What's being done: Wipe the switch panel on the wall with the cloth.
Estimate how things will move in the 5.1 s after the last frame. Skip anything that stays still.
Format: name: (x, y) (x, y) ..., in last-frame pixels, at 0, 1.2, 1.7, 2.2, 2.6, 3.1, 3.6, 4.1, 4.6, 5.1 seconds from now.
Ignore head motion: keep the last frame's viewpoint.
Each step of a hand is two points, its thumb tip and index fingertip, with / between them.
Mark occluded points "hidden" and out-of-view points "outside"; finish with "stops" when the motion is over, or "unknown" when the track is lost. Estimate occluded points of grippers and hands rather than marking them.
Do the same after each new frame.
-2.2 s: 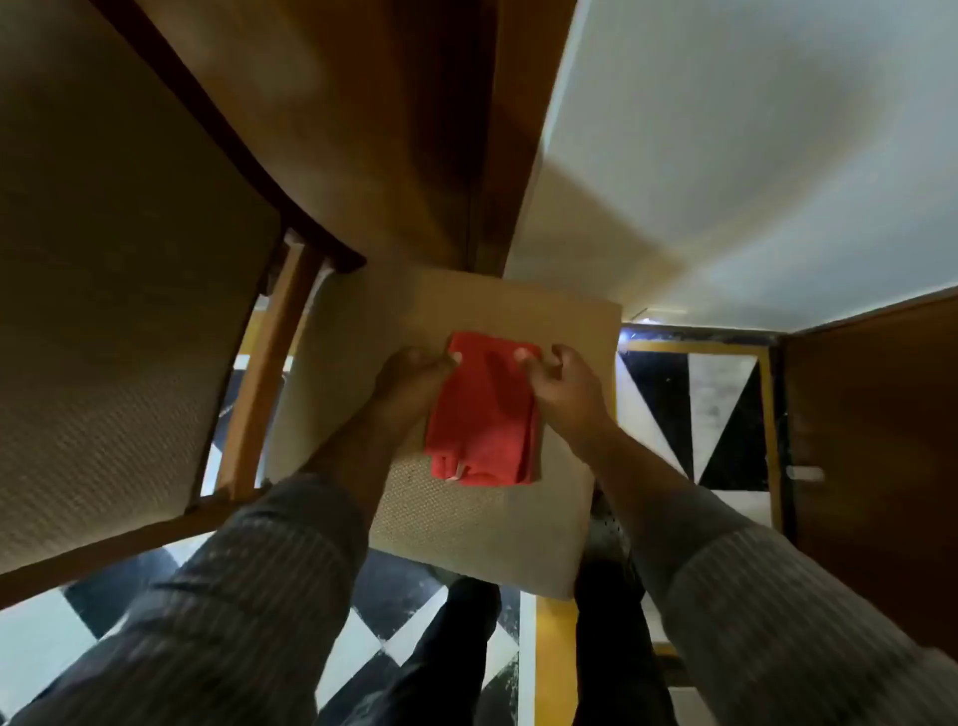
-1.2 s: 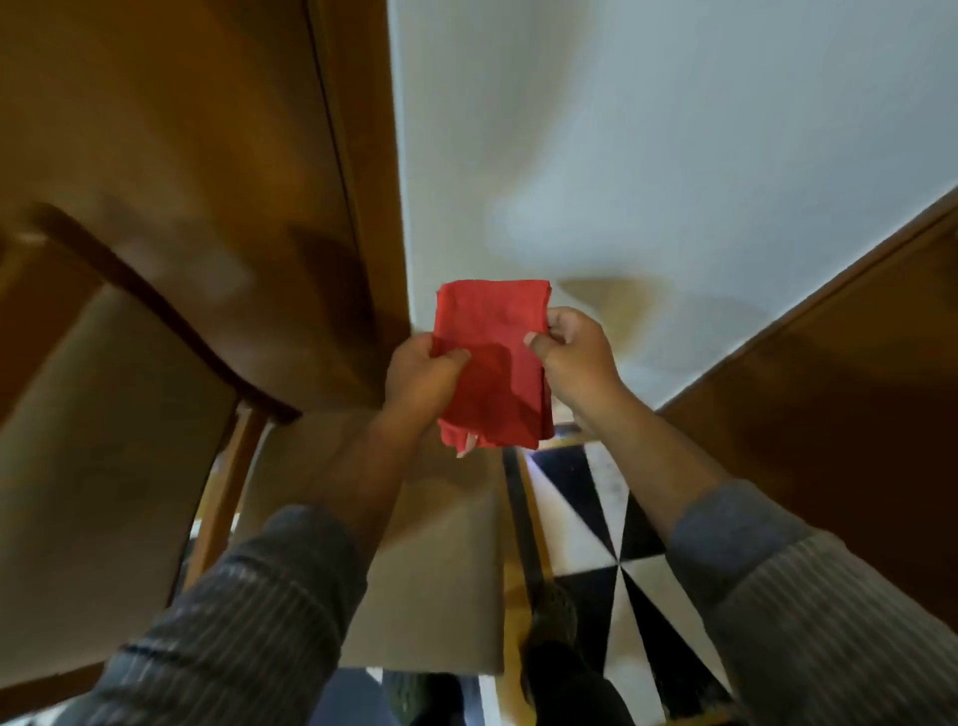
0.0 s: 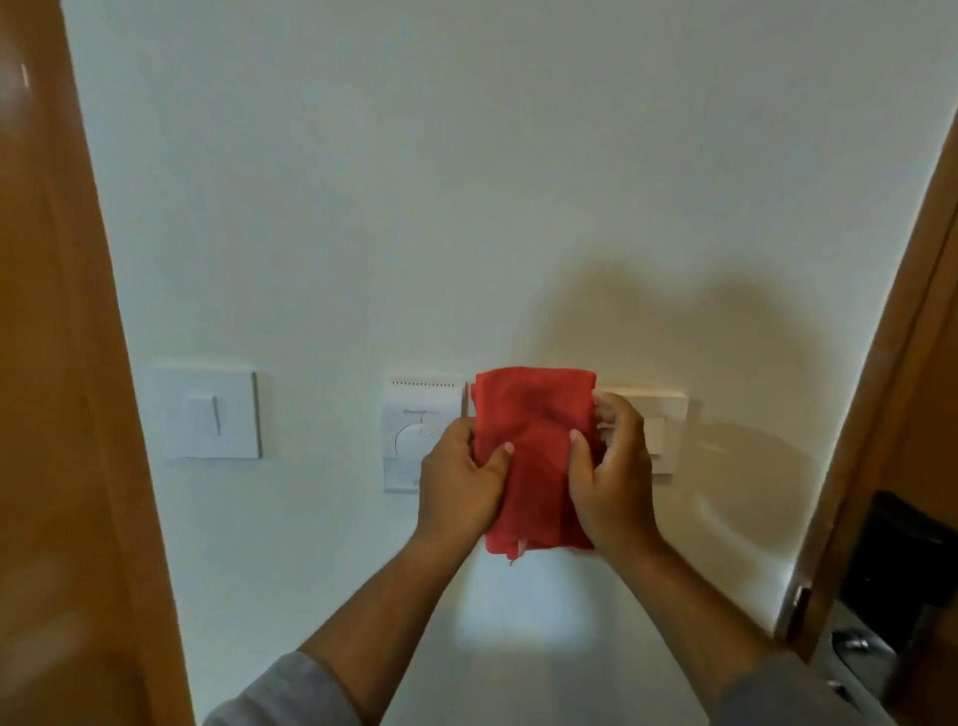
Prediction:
folded red cloth: (536, 458) (539, 443) (538, 447) (539, 441) (557, 457) (550, 466) (540, 449) (546, 451) (548, 459) (551, 459)
left hand: (504, 440)/(496, 431) (486, 264)/(472, 168) (485, 266)/(474, 168) (478, 256)/(425, 157) stops
right hand: (582, 429)/(591, 392) (491, 450)/(501, 384) (484, 452)/(497, 385) (481, 450)/(498, 379) (506, 472)/(516, 403) (508, 488)/(492, 433) (487, 454)/(505, 389) (496, 458)/(498, 398) (502, 461)/(519, 399) (504, 474)/(518, 404)

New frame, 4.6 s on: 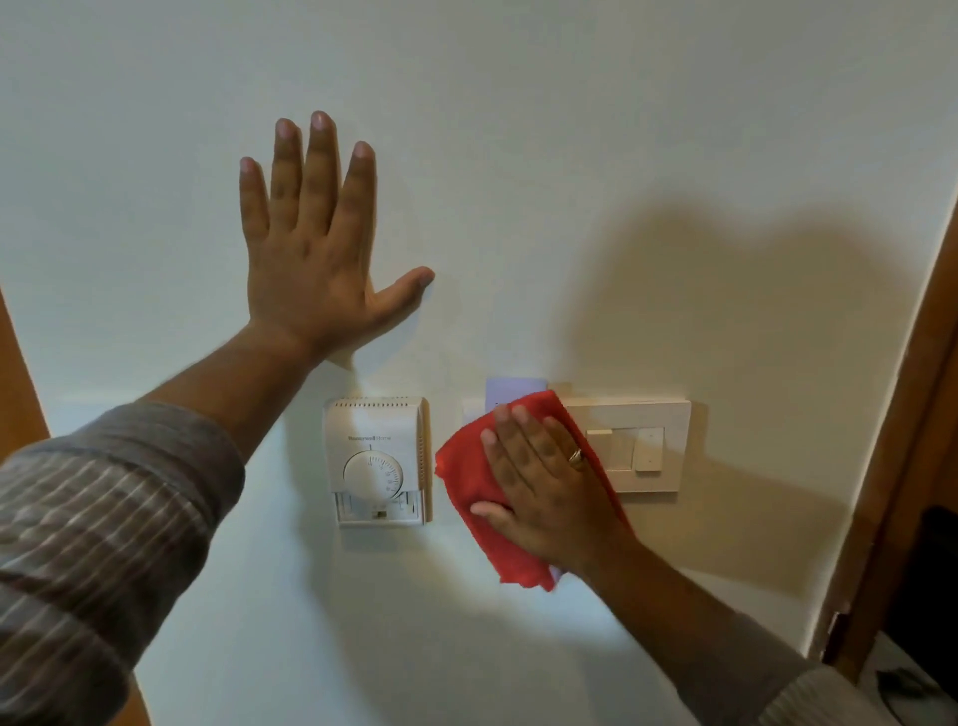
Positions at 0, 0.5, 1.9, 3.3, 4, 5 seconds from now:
folded red cloth: (524, 488) (528, 487) (518, 498) (519, 483) (520, 493) (413, 544)
left hand: (420, 259)/(349, 140) (423, 256)/(350, 139) (426, 264)/(353, 139) (431, 265)/(351, 144) (426, 270)/(348, 142) (377, 473)/(392, 467)
right hand: (473, 490)/(487, 418) (476, 505)/(486, 424) (468, 522)/(468, 443) (464, 504)/(473, 419) (479, 523)/(475, 441) (422, 427)/(435, 370)

